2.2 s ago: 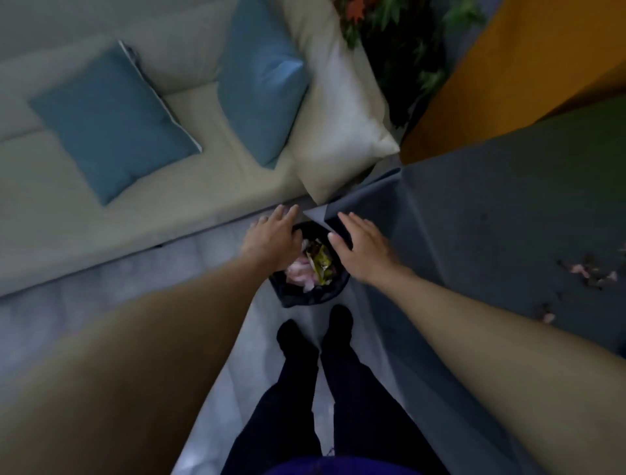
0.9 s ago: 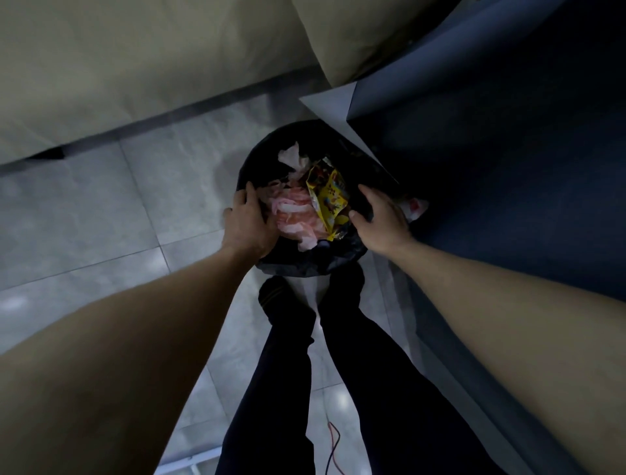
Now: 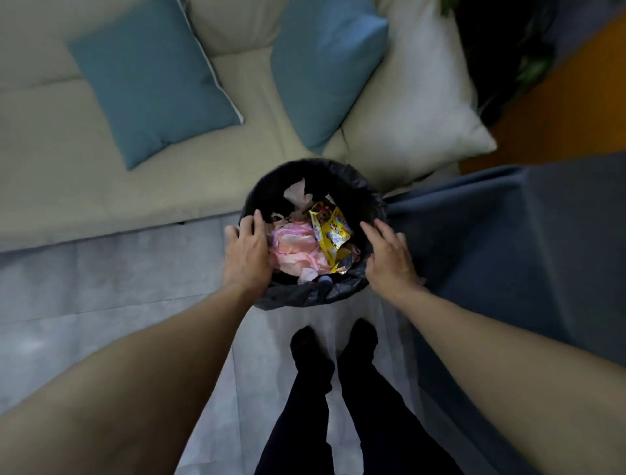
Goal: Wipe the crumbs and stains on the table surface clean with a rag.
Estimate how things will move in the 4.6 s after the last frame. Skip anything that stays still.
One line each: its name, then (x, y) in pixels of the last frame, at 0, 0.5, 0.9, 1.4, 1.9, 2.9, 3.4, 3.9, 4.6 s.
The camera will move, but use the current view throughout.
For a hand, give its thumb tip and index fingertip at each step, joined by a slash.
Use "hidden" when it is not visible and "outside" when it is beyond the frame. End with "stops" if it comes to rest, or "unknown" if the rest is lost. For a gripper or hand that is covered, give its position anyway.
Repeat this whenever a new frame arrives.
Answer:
trash bin with black liner: (313, 233) (330, 220) (411, 275) outside outside outside outside outside outside
left hand: (264, 250)/(253, 210) (241, 228)/(242, 217) (282, 270)/(283, 253) outside/(346, 429) outside outside outside outside outside/(469, 474)
right hand: (377, 257)/(365, 221) (438, 243)/(428, 190) (560, 299)/(540, 231) outside outside outside outside outside outside

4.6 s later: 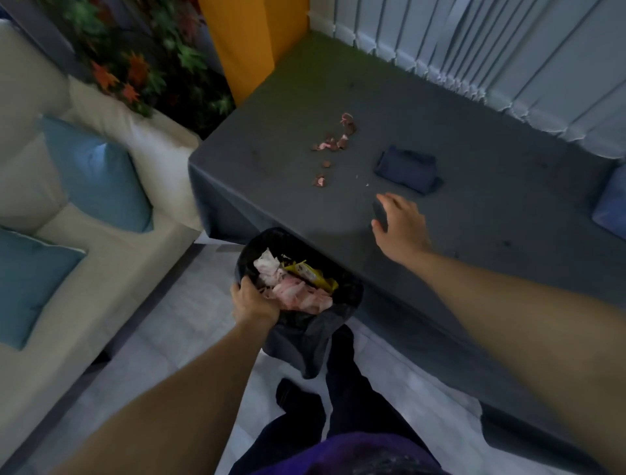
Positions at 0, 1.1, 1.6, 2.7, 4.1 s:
trash bin with black liner: (298, 296) (297, 260) (288, 260) (293, 261) (294, 261)
dark blue rag: (407, 169) (380, 175) (334, 169) (311, 219) (310, 230)
left hand: (274, 296)/(256, 284) (269, 255)/(252, 233) (256, 251)/(246, 229) (266, 253)/(249, 232) (280, 240)/(256, 228)
right hand: (375, 219)/(381, 195) (388, 174)/(390, 163) (338, 167)/(336, 157) (319, 213)/(309, 202) (322, 231)/(313, 222)

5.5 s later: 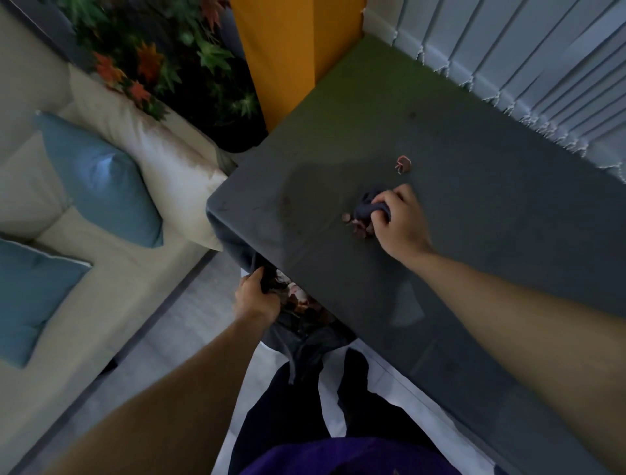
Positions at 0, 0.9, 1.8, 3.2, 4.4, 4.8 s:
trash bin with black liner: (297, 319) (312, 329) (324, 344) (309, 333) (317, 335) (310, 321)
dark blue rag: (371, 207) (372, 221) (339, 308) (333, 271) (428, 221) (455, 153)
pink and brown crumbs: (359, 226) (350, 256) (321, 273) hidden hidden hidden
left hand: (268, 295)/(264, 265) (282, 313)/(272, 280) (299, 326)/(274, 295) (281, 322)/(264, 287) (294, 305)/(276, 274) (285, 295)/(284, 273)
right hand: (380, 209)/(378, 203) (384, 236)/(375, 217) (355, 316)/(339, 300) (343, 291)/(330, 273) (423, 239)/(424, 219) (454, 167)/(456, 160)

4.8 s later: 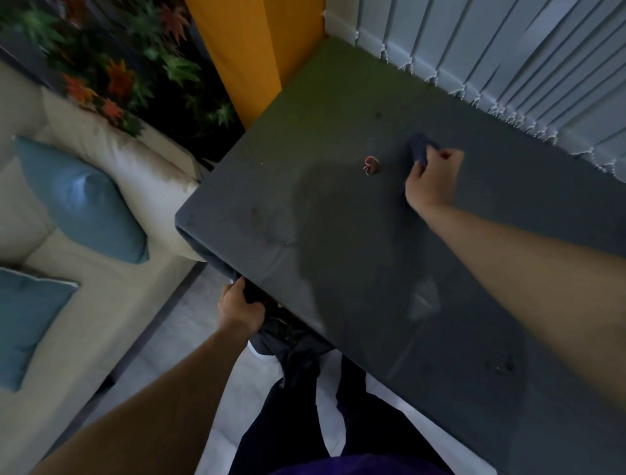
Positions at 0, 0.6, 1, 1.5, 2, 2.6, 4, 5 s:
trash bin with black liner: (284, 331) (282, 334) (292, 341) (298, 351) (300, 356) (311, 370) (329, 396) (333, 388)
dark blue rag: (421, 151) (346, 175) (328, 222) (288, 302) (308, 309) (351, 290) (373, 362) (373, 318)
left hand: (256, 306)/(256, 283) (255, 308)/(256, 282) (261, 320)/(254, 285) (268, 337)/(250, 305) (269, 343)/(247, 310) (277, 359)/(263, 321) (292, 378)/(286, 339) (297, 362)/(291, 323)
right hand: (420, 165)/(422, 157) (358, 190)/(348, 178) (343, 237)/(330, 223) (310, 314)/(291, 300) (330, 316)/(311, 305) (369, 305)/(352, 288) (396, 378)/(376, 367) (397, 328)/(379, 307)

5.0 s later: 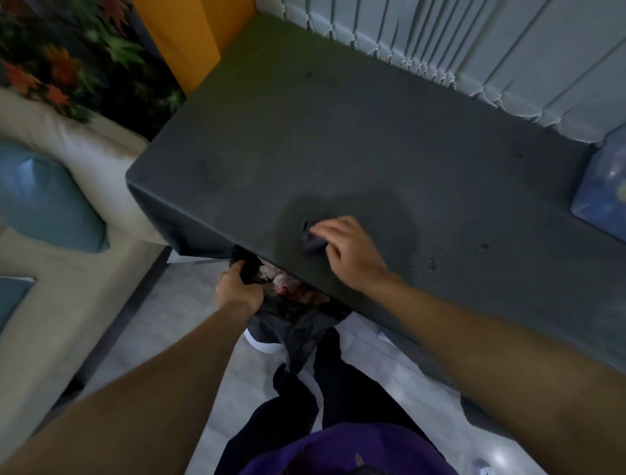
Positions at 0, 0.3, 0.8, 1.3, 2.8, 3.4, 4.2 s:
trash bin with black liner: (288, 309) (273, 295) (259, 282) (244, 270) (245, 279) (269, 298) (247, 301)
dark blue rag: (313, 236) (303, 215) (270, 224) (250, 220) (316, 170) (345, 182) (330, 185)
left hand: (251, 287)/(244, 259) (237, 280)/(223, 254) (231, 264)/(207, 244) (215, 258)/(196, 236) (211, 279)/(195, 257) (236, 293)/(225, 264) (202, 317)/(190, 291)
right hand: (334, 241)/(317, 227) (317, 226)/(305, 215) (287, 231)/(273, 227) (263, 219)/(250, 219) (323, 179)/(309, 171) (351, 195)/(338, 186) (276, 208)/(268, 192)

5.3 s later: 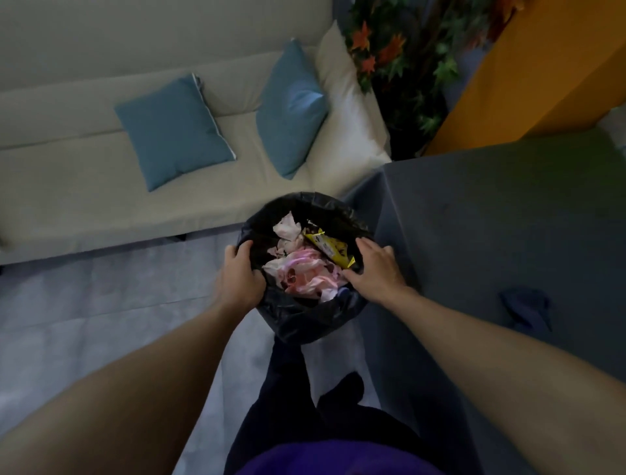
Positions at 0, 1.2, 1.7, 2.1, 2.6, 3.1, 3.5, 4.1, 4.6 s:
trash bin with black liner: (305, 266) (290, 266) stops
left hand: (255, 269)/(250, 240) (252, 258)/(250, 238) (261, 266)/(256, 245) (261, 267)/(256, 240) (269, 249)/(265, 233) (285, 207)/(285, 194) (322, 172)/(320, 150) (458, 202)/(459, 164) (523, 242)/(530, 201)
right hand: (341, 267)/(360, 235) (307, 264)/(315, 236) (306, 270)/(314, 244) (304, 271)/(313, 246) (292, 256)/(305, 240) (302, 214)/(317, 203) (347, 178)/(364, 162) (491, 228)/(513, 204) (535, 298)/(550, 279)

